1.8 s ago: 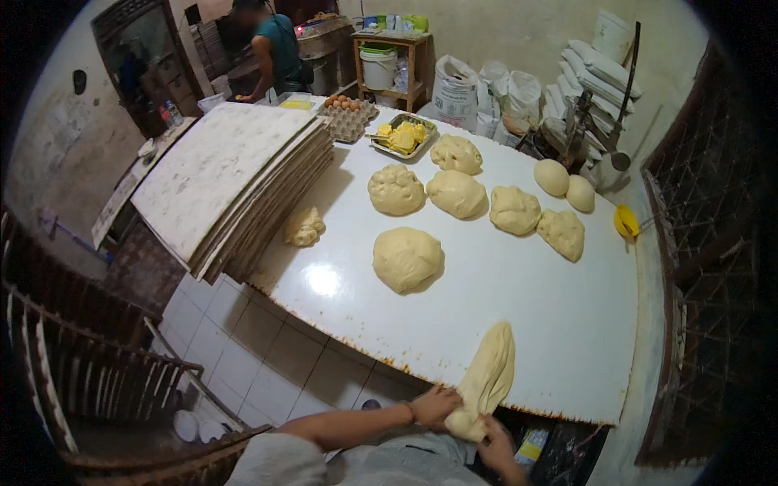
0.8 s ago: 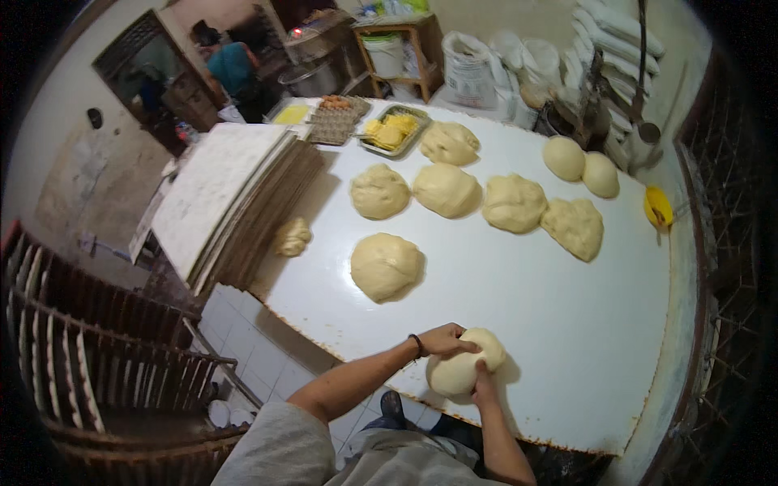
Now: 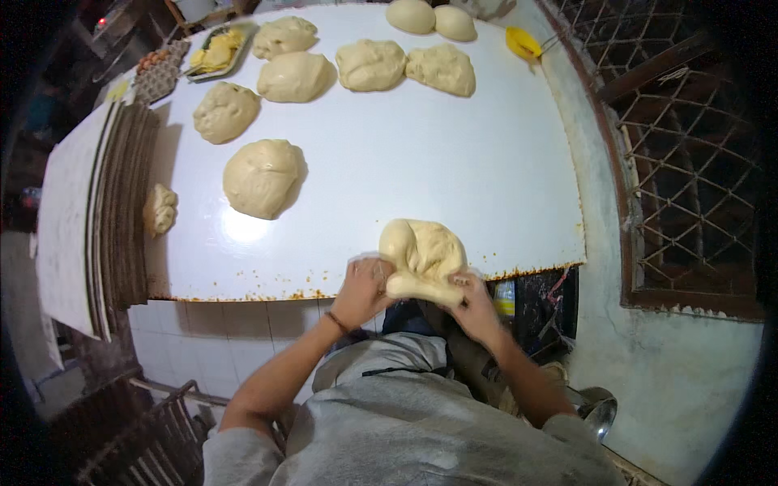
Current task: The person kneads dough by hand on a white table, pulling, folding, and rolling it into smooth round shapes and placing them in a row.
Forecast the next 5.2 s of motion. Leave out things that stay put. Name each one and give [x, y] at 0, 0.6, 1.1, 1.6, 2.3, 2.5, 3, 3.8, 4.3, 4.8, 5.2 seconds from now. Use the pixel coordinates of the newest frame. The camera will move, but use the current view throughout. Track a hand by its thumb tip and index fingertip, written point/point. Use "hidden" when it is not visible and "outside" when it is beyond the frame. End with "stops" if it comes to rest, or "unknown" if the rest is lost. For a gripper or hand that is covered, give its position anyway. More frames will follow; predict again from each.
pale yellow dough piece: [422, 259] [432, 207] [437, 182] [393, 276] [438, 165] [443, 153] [427, 235] [424, 195] [421, 173] [393, 283] [412, 245]
left hand: [390, 294]/[387, 265] [401, 175]/[409, 192] [422, 147]/[421, 160] [386, 276]/[366, 244] [407, 140]/[406, 144] [430, 107]/[424, 113] [416, 215]/[418, 208] [388, 206]/[397, 199] [406, 135]/[409, 147] [383, 269]/[384, 248] [380, 212]/[388, 205]
right hand: [441, 299]/[447, 279] [447, 155]/[421, 164] [445, 145]/[425, 153] [379, 243]/[379, 238] [433, 127]/[418, 137] [442, 113]/[428, 122] [426, 218]/[419, 225] [445, 155]/[415, 161] [438, 130]/[413, 141] [396, 263]/[395, 250] [453, 216]/[423, 213]

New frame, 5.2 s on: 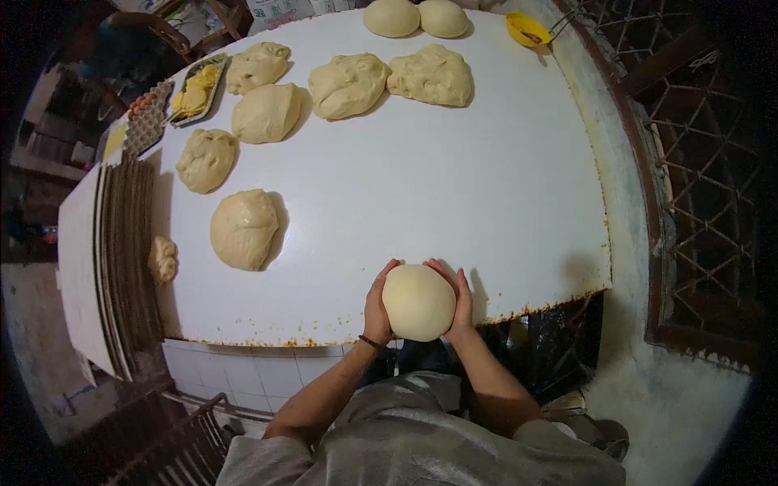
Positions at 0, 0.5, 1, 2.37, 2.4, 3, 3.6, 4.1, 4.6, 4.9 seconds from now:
pale yellow dough piece: [418, 301] [421, 209] [411, 297] [425, 232] [424, 242] [421, 285] [424, 205] [420, 275] [420, 273] [420, 246]
left hand: [378, 272]/[390, 258] [377, 162]/[395, 162] [382, 289]/[391, 272] [399, 192]/[411, 197] [396, 201]/[408, 204] [381, 267]/[391, 259] [365, 177]/[382, 173] [384, 264]/[395, 252] [372, 244]/[385, 238] [381, 242]/[396, 227]
right hand: [464, 263]/[432, 259] [424, 142]/[410, 154] [413, 276]/[404, 265] [435, 192]/[419, 199] [433, 199]/[419, 205] [424, 252]/[420, 247] [430, 120]/[408, 140] [417, 240]/[407, 244] [438, 235]/[434, 218] [440, 190]/[405, 199]

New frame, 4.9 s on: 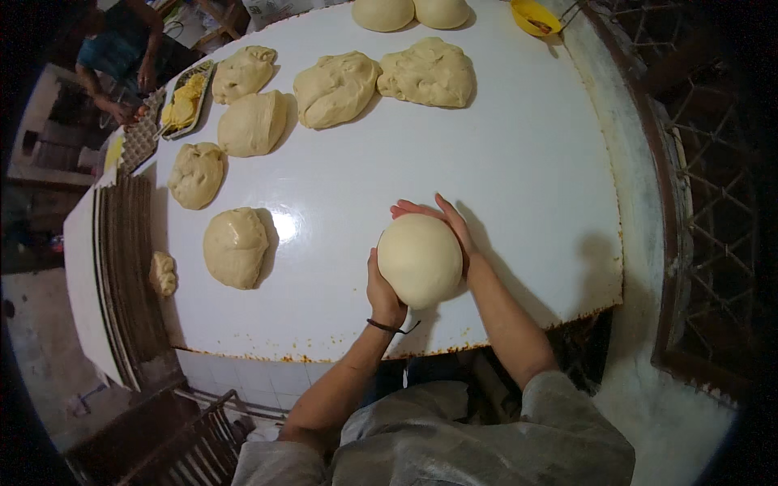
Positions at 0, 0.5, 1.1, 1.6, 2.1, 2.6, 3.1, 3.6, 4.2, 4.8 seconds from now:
pale yellow dough piece: [419, 259] [423, 242] [423, 310] [437, 298] [378, 264] outside [323, 23] stops
pale yellow dough piece: [243, 73] [243, 73] [243, 73] [243, 73] [243, 73] [243, 73] [250, 76] [180, 55] hidden [416, 344]
left hand: [375, 259]/[392, 242] [389, 204]/[408, 214] [388, 308]/[388, 289] [381, 291]/[395, 267] [276, 217]/[300, 201] [214, 184]/[229, 180] [271, 89]/[260, 70] [145, 45]/[164, 35] unknown
right hand: [438, 204]/[400, 213] [433, 193]/[411, 209] [422, 289]/[419, 278] [459, 265]/[420, 271] [400, 175]/[370, 179] outside [443, 214]/[451, 190] [427, 190]/[442, 167] unknown

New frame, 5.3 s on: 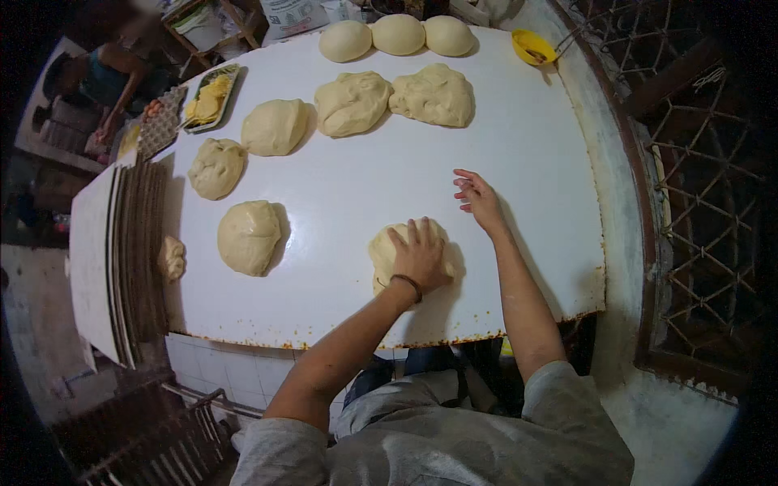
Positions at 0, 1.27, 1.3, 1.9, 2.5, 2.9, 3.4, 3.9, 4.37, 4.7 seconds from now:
pale yellow dough piece: [407, 255] [393, 312] [394, 309] [390, 266] [491, 248] [403, 298] [410, 245] [422, 208] [377, 339] [387, 290]
left hand: [434, 265]/[428, 233] [367, 345]/[365, 323] [366, 328]/[362, 306] [416, 233]/[410, 242] [377, 360]/[361, 318] [382, 285]/[367, 255] [364, 241]/[396, 245] [392, 170]/[405, 178] [352, 317]/[359, 300] [346, 266]/[359, 258]
right hand: [463, 188]/[455, 176] [408, 351]/[413, 331] [413, 329]/[417, 308] [437, 239]/[436, 228] [451, 289]/[473, 246] [422, 288]/[434, 267] [438, 213]/[412, 216] [444, 165]/[421, 175] [377, 319]/[373, 310] [417, 245]/[398, 245]

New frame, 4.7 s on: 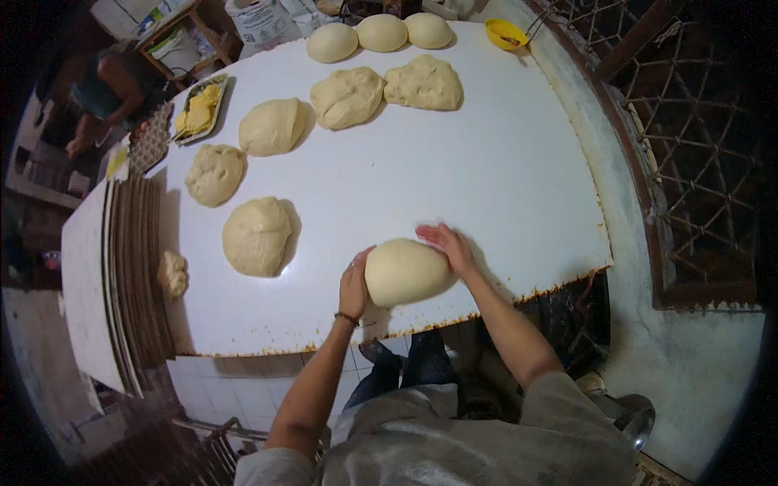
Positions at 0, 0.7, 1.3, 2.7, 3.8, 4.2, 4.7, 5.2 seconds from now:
pale yellow dough piece: [407, 271] [438, 175] [425, 315] [426, 327] [437, 216] [424, 311] [438, 251] [434, 193]
left hand: [361, 255]/[372, 247] [414, 148]/[419, 153] [398, 303]/[398, 291] [410, 307]/[408, 291] [405, 193]/[409, 194] [414, 314]/[409, 290] [394, 251]/[415, 236] [400, 159]/[420, 168]
right hand: [430, 224]/[409, 229] [445, 146]/[426, 156] [427, 289]/[429, 283] [435, 291]/[428, 281] [439, 183]/[427, 192] [428, 301]/[426, 291] [472, 216]/[439, 211] [438, 151]/[418, 165]

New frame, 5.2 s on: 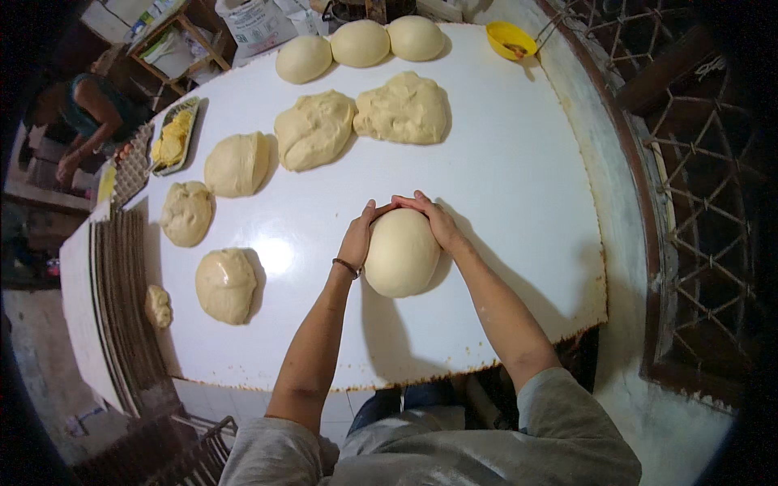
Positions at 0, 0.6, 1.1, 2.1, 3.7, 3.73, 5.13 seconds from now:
pale yellow dough piece: [401, 252] [396, 367] [411, 315] [221, 51] [243, 86] stops
pale yellow dough piece: [402, 109] [402, 109] [402, 109] [402, 109] [423, 340] [424, 352] [395, 280]
left hand: [369, 206]/[395, 211] [370, 360]/[379, 343] [352, 306]/[370, 285] [194, 268]/[196, 259] [431, 319]/[416, 234] [430, 338]/[416, 240] [402, 235]/[399, 233]
right hand: [414, 194]/[394, 205] [395, 357]/[390, 342] [429, 299]/[405, 293] [251, 37]/[240, 39] [408, 298]/[413, 257] [413, 304]/[417, 261] [427, 254]/[427, 246]

